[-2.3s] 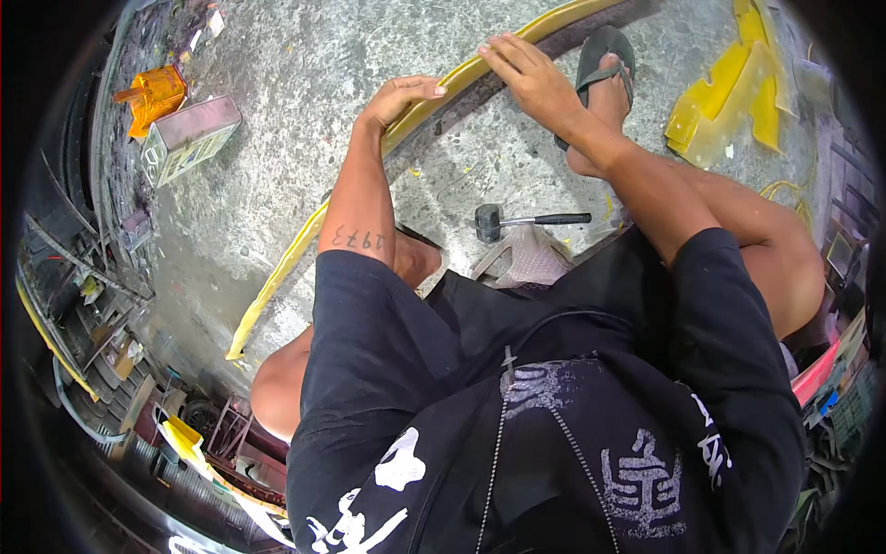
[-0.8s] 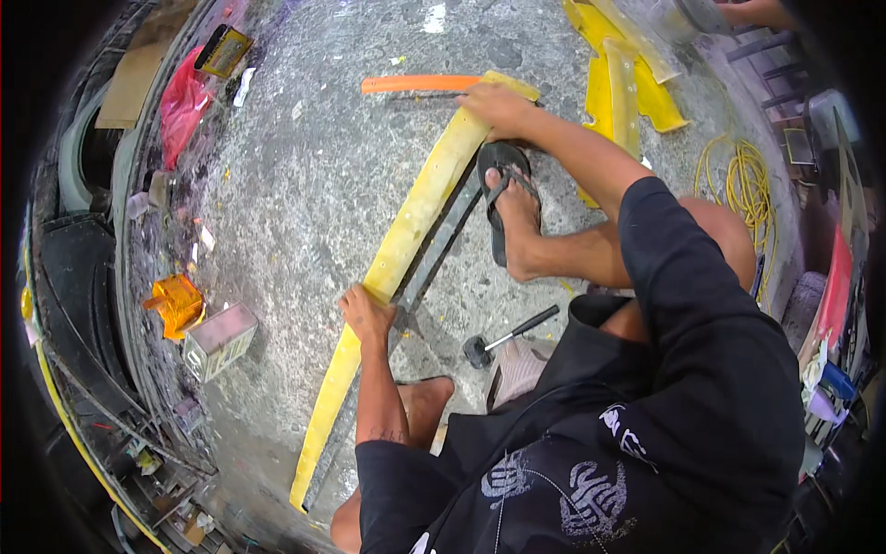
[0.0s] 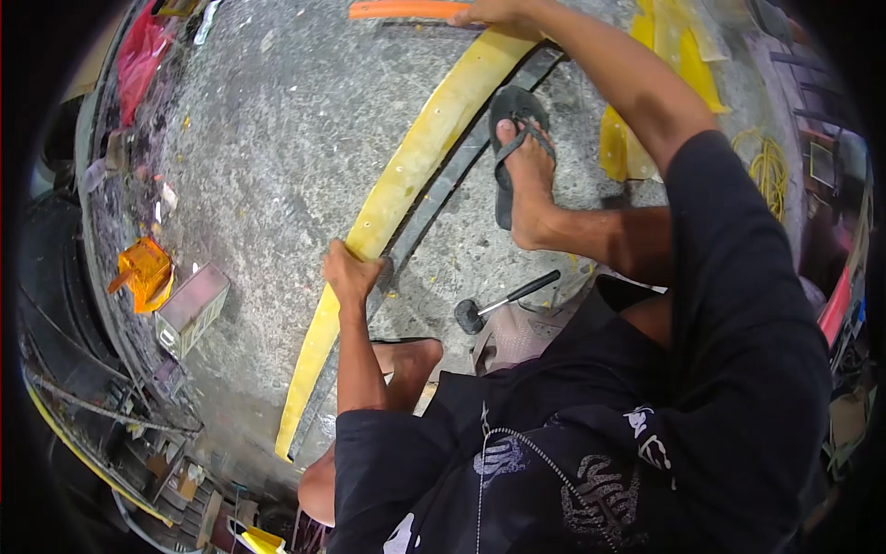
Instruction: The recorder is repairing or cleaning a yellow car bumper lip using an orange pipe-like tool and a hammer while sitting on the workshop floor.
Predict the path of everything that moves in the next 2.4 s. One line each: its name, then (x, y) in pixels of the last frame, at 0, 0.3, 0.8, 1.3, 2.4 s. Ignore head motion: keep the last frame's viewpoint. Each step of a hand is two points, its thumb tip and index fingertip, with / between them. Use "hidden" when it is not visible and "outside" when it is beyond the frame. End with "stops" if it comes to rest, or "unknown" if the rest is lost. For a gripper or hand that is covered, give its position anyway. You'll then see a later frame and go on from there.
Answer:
long curved yellow fiberglass strip: (377, 222) (375, 226) (387, 218) (336, 222) (372, 241)
orange plastic wedge tool: (413, 10) (469, 21) hidden hidden (599, 76)
left hand: (374, 259)/(349, 254) (379, 258)/(353, 254) (380, 262)/(353, 251) (342, 286)/(308, 256) (352, 307)/(304, 281)
right hand: (460, 9)/outside (459, 24)/(463, 14) outside unknown

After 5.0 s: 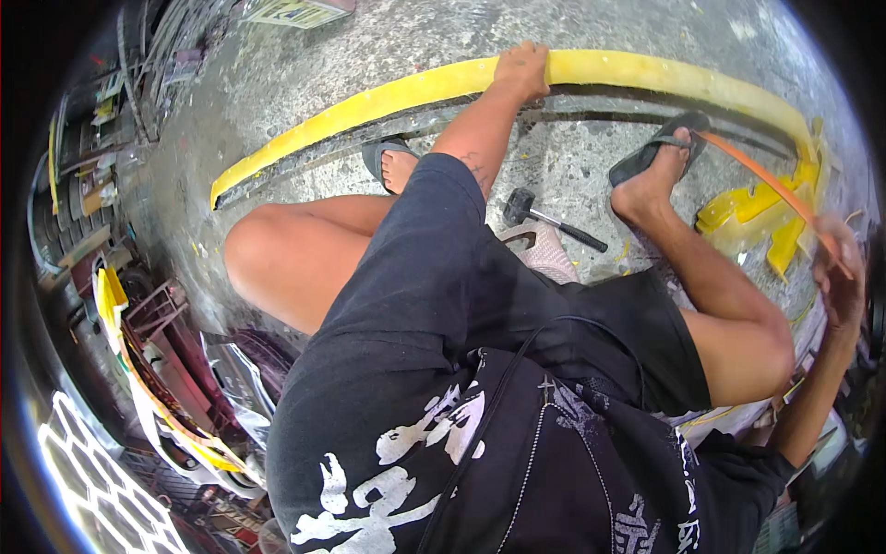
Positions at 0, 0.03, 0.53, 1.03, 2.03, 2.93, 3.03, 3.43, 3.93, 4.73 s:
long curved yellow fiberglass strip: (533, 66) (541, 67) (543, 69) (529, 68) (525, 77) (579, 69) (577, 64) (589, 64) (477, 30) (545, 51)
orange plastic wedge tool: (778, 187) (768, 181) (670, 190) (626, 135) (497, 133) (479, 115) (473, 113) (609, 87) (588, 69) (400, 144)
left hand: (546, 85)/(542, 55) (552, 85)/(549, 54) (556, 79)/(549, 52) (551, 95)/(551, 59) (537, 87)/(524, 50) (436, 108)/(424, 83) (425, 105)/(414, 81) (428, 101)/(418, 79) (429, 66)/(412, 53) (539, 84)/(538, 53)
right hand: (844, 238)/(818, 223) (847, 243)/(813, 218) (786, 270)/(713, 207) (624, 162)/(634, 158) (512, 148)/(514, 143) (519, 124)/(528, 131) (518, 131)/(524, 138) (618, 105)/(603, 118) (594, 83)/(585, 95) (430, 167)/(428, 142)

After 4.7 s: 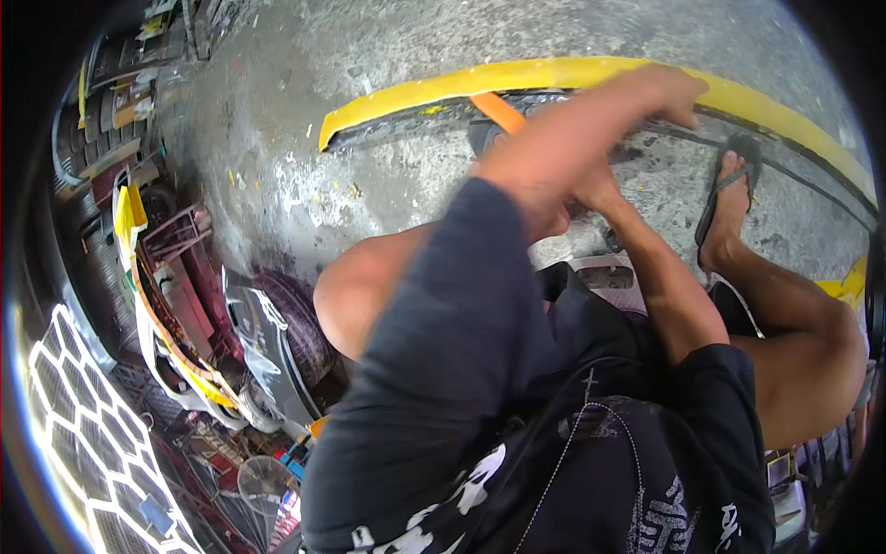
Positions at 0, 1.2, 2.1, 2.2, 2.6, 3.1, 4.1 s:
long curved yellow fiberglass strip: (699, 89) (616, 70) (549, 66) (546, 62) (507, 59) (507, 59) (516, 63)
orange plastic wedge tool: (509, 119) (500, 124) (478, 108) (471, 108) (367, 110) (542, 148) (524, 116)
left hand: (692, 126)/(696, 90) (429, 99)/(434, 67) (434, 87)/(431, 72) (431, 89)/(429, 73) (394, 80)/(386, 78) (427, 81)/(408, 56) (443, 100)/(447, 77)
right hand: (549, 163)/(550, 132) (546, 158)/(547, 152) (511, 130)/(516, 126) (504, 127)/(510, 123) (418, 134)/(423, 132) (589, 187)/(594, 178) (574, 157)/(581, 152)

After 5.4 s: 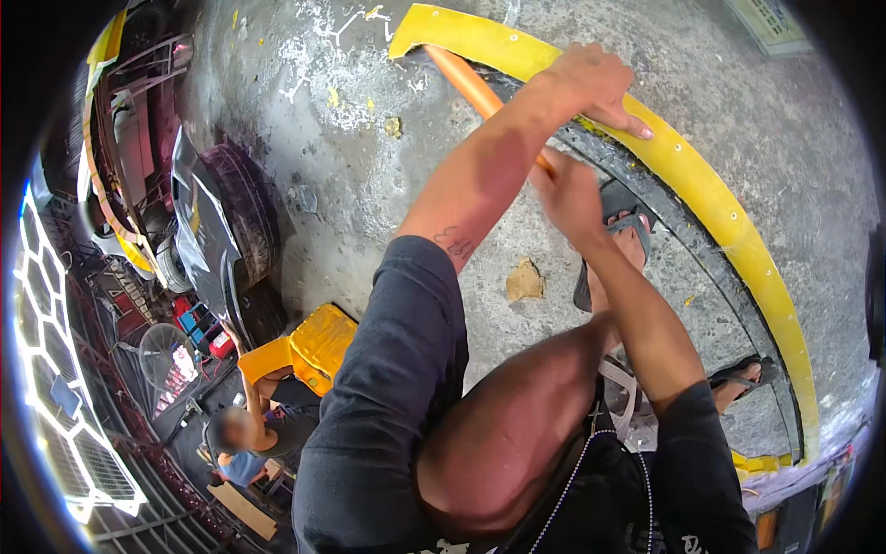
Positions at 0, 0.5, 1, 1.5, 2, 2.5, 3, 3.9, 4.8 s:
long curved yellow fiberglass strip: (699, 184) (738, 228) (743, 238) (718, 202) (731, 216) (728, 207) (713, 217) (726, 423) (694, 522)
orange plastic wedge tool: (480, 97) (656, 270) (689, 286) (641, 163) (523, 87) (527, 85) (565, 181) (679, 358) (679, 358)
left hand: (654, 139)/(619, 93) (662, 133)/(621, 84) (664, 122)/(604, 84) (671, 145)/(617, 97) (686, 146)/(623, 96) (688, 139)/(625, 94) (660, 153)/(603, 107) (557, 484)/(541, 518) (222, 286)/(157, 285)
right hand: (536, 167)/(539, 159) (661, 347)/(663, 338) (679, 355)/(680, 346) (645, 207)/(646, 194) (539, 136)/(546, 128) (539, 134)/(549, 125) (602, 243)/(609, 228) (783, 449)/(798, 434) (779, 468)/(787, 471)

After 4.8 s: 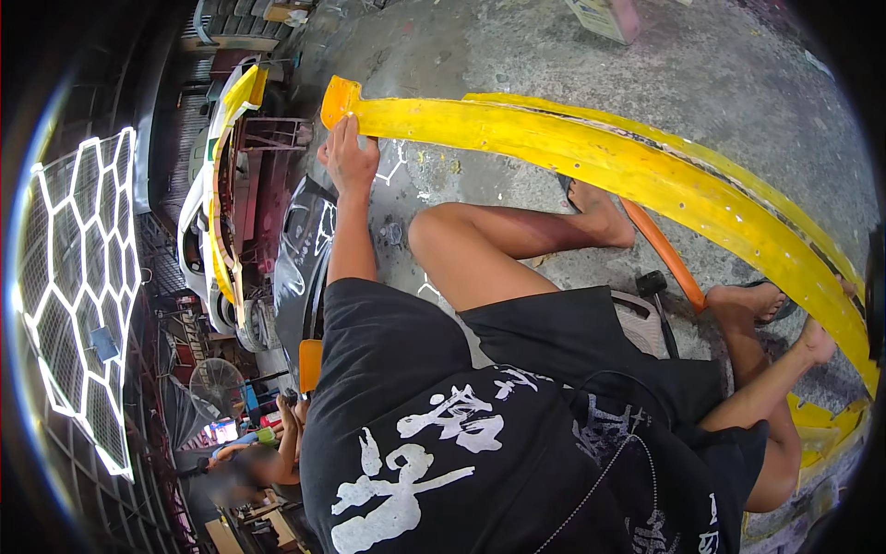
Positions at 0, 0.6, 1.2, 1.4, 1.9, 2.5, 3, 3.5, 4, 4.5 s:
long curved yellow fiberglass strip: (651, 177) (640, 189) (663, 204) (701, 210) (714, 217) (720, 211) (727, 216) (740, 222) (752, 223) (755, 220)
left hand: (370, 136)/(354, 115) (361, 151)/(354, 135) (375, 152)/(366, 129) (383, 158)/(377, 130) (574, 191)/(579, 150) (652, 206)/(673, 178) (653, 207)/(678, 186) (658, 203)/(690, 188) (705, 238)/(743, 216) (708, 236)/(733, 208)
right hand: (847, 310)/(853, 293) (848, 303)/(852, 286) (850, 319)/(849, 302) (846, 313)/(845, 288) (840, 299)/(838, 266) (840, 295)/(838, 265) (844, 300)/(842, 271) (849, 304)/(851, 275) (850, 295)/(852, 264) (849, 296)/(855, 264)

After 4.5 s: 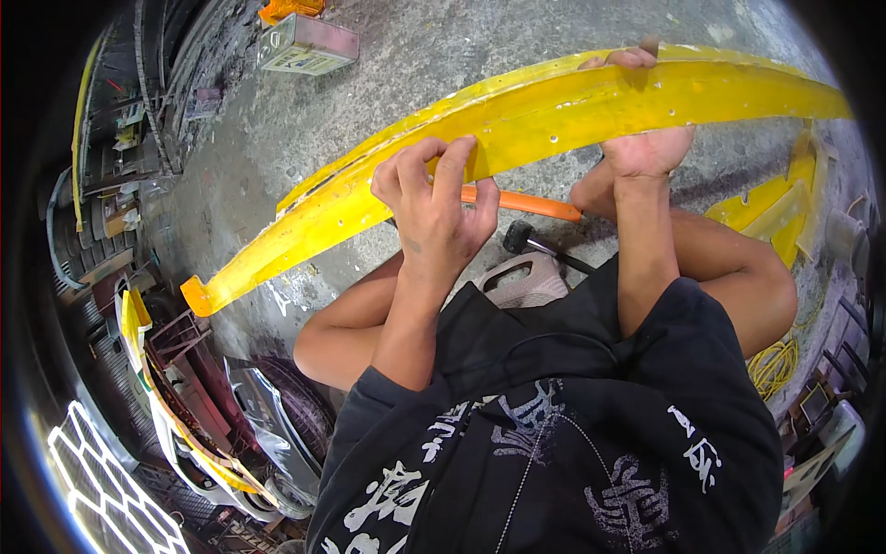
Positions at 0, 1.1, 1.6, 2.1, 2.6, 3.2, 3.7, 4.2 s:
long curved yellow fiberglass strip: (505, 127) (512, 130) (517, 128) (533, 122) (542, 114) (542, 113) (545, 114) (556, 104)
left hand: (481, 184)/(472, 142) (477, 147)/(443, 127) (479, 145)/(455, 121) (539, 117)/(500, 101) (569, 97)/(519, 101) (556, 100)/(506, 108) (541, 105)/(491, 120) (503, 91)/(443, 130)
right hand: (688, 80)/(659, 45) (699, 83)/(665, 48) (707, 83)/(674, 48) (710, 88)/(678, 51) (690, 91)/(646, 50) (675, 87)/(622, 42) (671, 89)/(613, 44) (642, 83)/(570, 36)

